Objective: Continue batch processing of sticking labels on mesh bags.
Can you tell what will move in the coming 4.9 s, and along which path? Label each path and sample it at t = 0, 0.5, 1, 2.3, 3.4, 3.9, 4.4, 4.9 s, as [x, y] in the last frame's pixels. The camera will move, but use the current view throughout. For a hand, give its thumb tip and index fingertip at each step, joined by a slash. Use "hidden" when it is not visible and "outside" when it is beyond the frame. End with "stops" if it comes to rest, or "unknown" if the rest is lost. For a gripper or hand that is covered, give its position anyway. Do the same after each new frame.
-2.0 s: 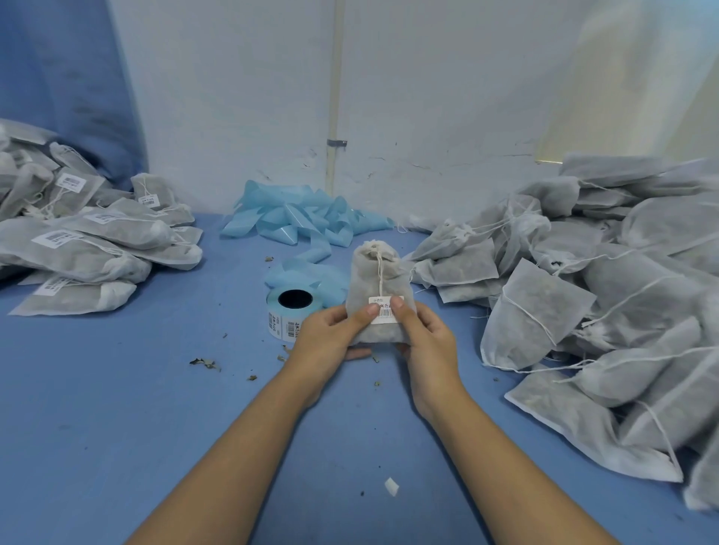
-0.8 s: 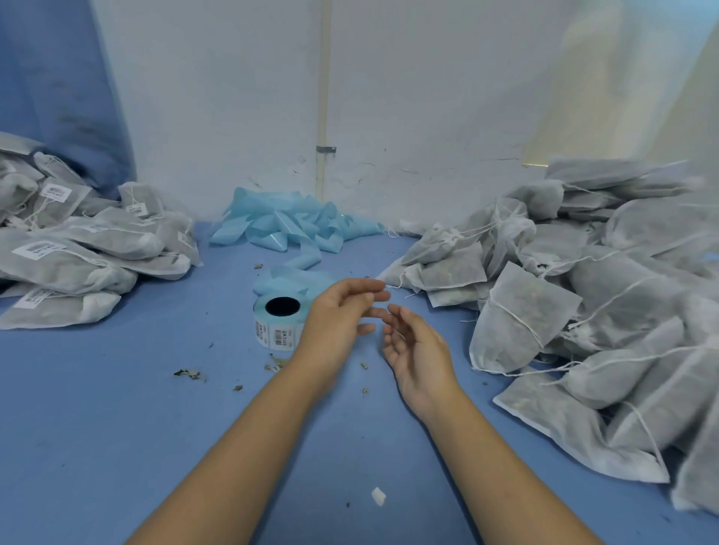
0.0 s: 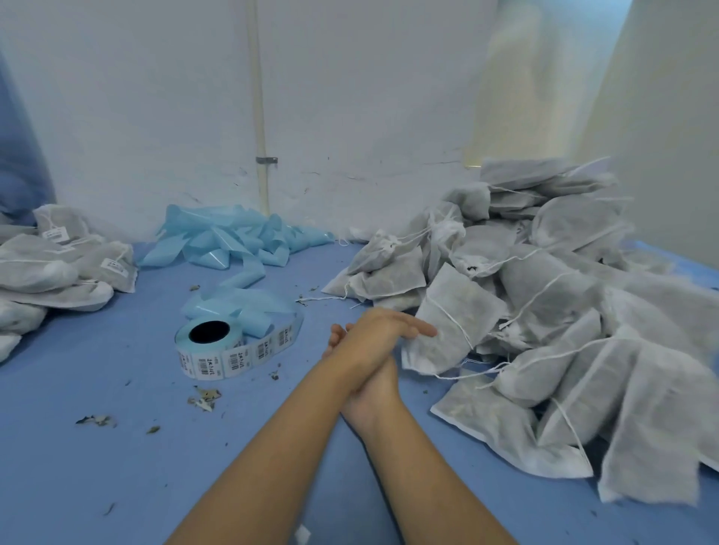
white mesh drawstring bag: [453, 319] [330, 309] [334, 322] [320, 320] [335, 317] [320, 314] [336, 314] [307, 313]
left hand: [412, 332]/[442, 328] [305, 323]/[304, 308] [299, 341]/[314, 357] [309, 362]/[327, 343] [260, 309]/[278, 309] [335, 353]/[342, 357] [313, 349]/[315, 358] [301, 341]/[306, 342]
right hand: [360, 334]/[346, 318] [350, 302]/[317, 312] [345, 314]/[325, 319] [324, 339]/[314, 342] [350, 332]/[344, 335] [321, 330]/[318, 335] [349, 328]/[343, 328] [317, 340]/[320, 350]

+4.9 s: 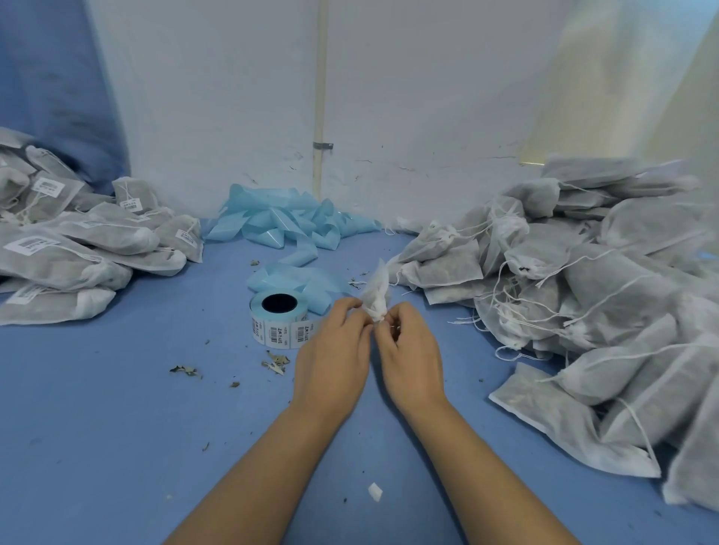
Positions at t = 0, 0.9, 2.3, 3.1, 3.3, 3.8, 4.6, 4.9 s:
white mesh drawstring bag: [377, 292] [366, 301] [384, 299] [369, 315] [375, 306] [372, 300] [366, 304] [362, 309]
left hand: [367, 318]/[369, 320] [384, 326]/[389, 321] [366, 310]/[374, 317] [352, 300]/[357, 308] [365, 308]/[372, 314] [359, 308]/[369, 313] [348, 310]/[360, 315] [338, 334]/[356, 299]
right hand: [380, 319]/[384, 329] [399, 307]/[393, 287] [386, 310]/[382, 299] [355, 320]/[355, 315] [359, 321]/[358, 324] [365, 317]/[359, 321] [379, 311]/[381, 315] [382, 307]/[382, 310]

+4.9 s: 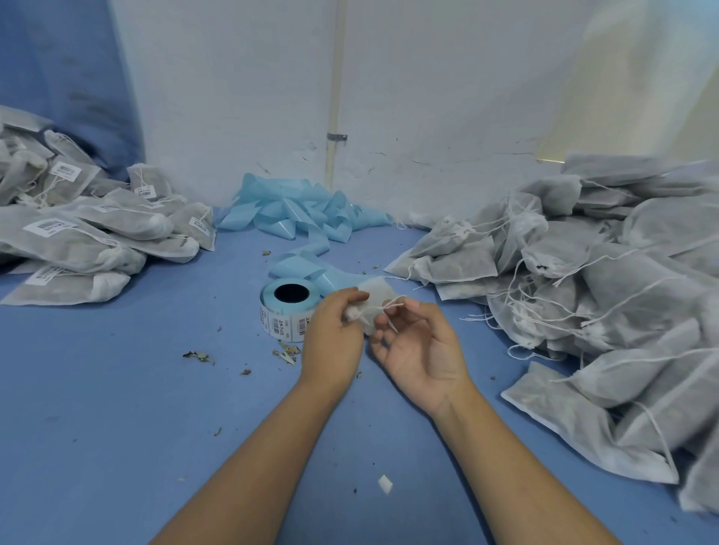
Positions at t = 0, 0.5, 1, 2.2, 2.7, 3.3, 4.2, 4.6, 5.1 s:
white mesh drawstring bag: [375, 301] [362, 288] [357, 286] [353, 288] [354, 327] [363, 340] [355, 342] [352, 338] [351, 337]
left hand: [349, 326]/[368, 292] [352, 294]/[353, 304] [311, 271]/[327, 267] [363, 280]/[350, 274] [335, 307]/[339, 325] [358, 337]/[364, 330] [354, 335]/[362, 325] [349, 333]/[361, 323] [344, 333]/[357, 321]
right hand: [397, 300]/[396, 303] [402, 314]/[400, 314] [375, 308]/[381, 309] [388, 302]/[393, 303] [369, 332]/[361, 303] [378, 322]/[382, 293] [382, 317]/[379, 299] [382, 310]/[378, 303] [379, 311]/[376, 302]

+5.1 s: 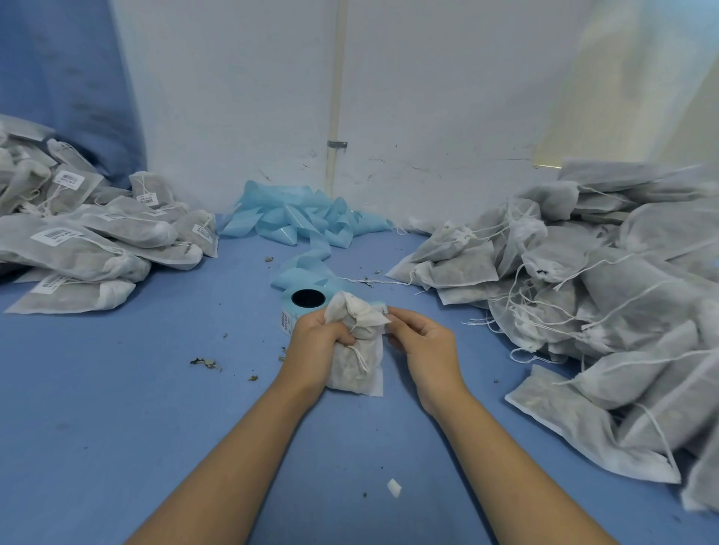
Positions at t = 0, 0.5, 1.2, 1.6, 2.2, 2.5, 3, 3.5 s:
white mesh drawstring bag: [356, 343] [357, 343] [354, 334] [330, 312] [329, 305] [330, 306] [322, 300] [328, 288]
left hand: [349, 338]/[363, 326] [350, 340]/[367, 326] [348, 327]/[358, 307] [334, 300]/[336, 282] [328, 291]/[325, 270] [324, 298]/[328, 276] [324, 286]/[320, 265] [334, 273]/[324, 268]
right hand: [384, 317]/[380, 307] [390, 312]/[381, 308] [437, 301]/[428, 296] [376, 311]/[365, 303] [376, 312]/[366, 301] [402, 300]/[395, 289] [359, 322]/[349, 309] [367, 308]/[365, 291]

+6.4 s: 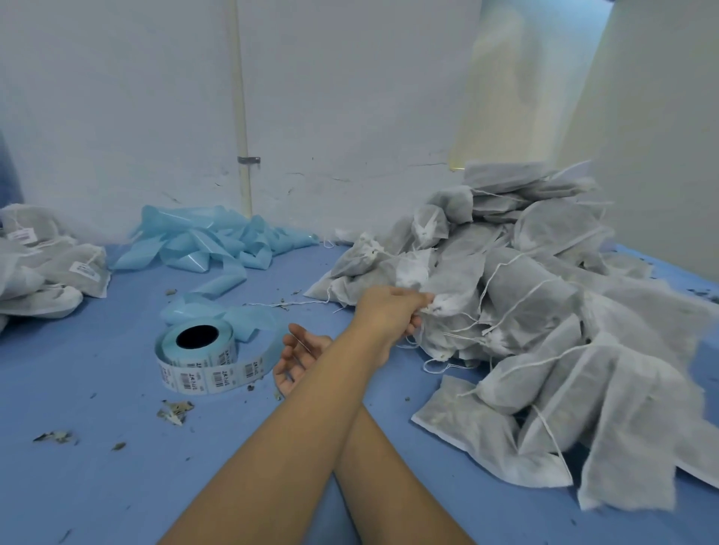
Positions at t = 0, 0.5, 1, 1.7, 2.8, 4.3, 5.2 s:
white mesh drawstring bag: [457, 279] [301, 331] [296, 317] [300, 322] [302, 326] [267, 318] [283, 338]
white mesh drawstring bag: [407, 271] [381, 302] stops
left hand: [432, 296]/[428, 304] [295, 322]/[305, 329] [285, 344]/[291, 355] [290, 354]/[300, 334] [289, 358]/[295, 306] [300, 347]/[307, 344] [272, 331]/[280, 337]

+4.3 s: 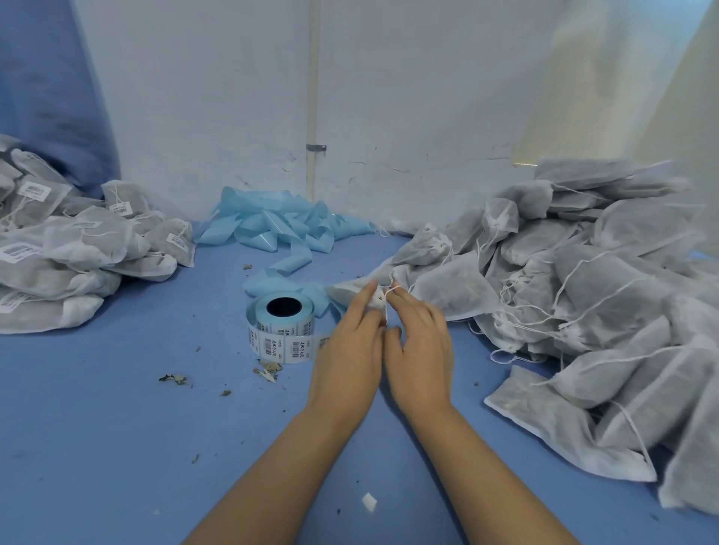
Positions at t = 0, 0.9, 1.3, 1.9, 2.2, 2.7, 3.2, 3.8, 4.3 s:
white mesh drawstring bag: [362, 292] [383, 310] [382, 306] [375, 305] [372, 305] [370, 309] [369, 310] [366, 294] [361, 299]
left hand: [380, 324]/[385, 322] [356, 306]/[364, 312] [365, 311]/[375, 318] [359, 313]/[369, 316] [360, 313]/[369, 319] [350, 316]/[357, 322] [348, 336]/[359, 309] [355, 300]/[354, 301] [321, 280]/[323, 270]
right hand: [397, 327]/[387, 288] [375, 313]/[374, 311] [367, 324]/[370, 324] [373, 320]/[367, 322] [379, 313]/[380, 312] [384, 312]/[385, 310] [392, 312]/[390, 309] [397, 310]/[399, 311] [378, 312]/[387, 312]

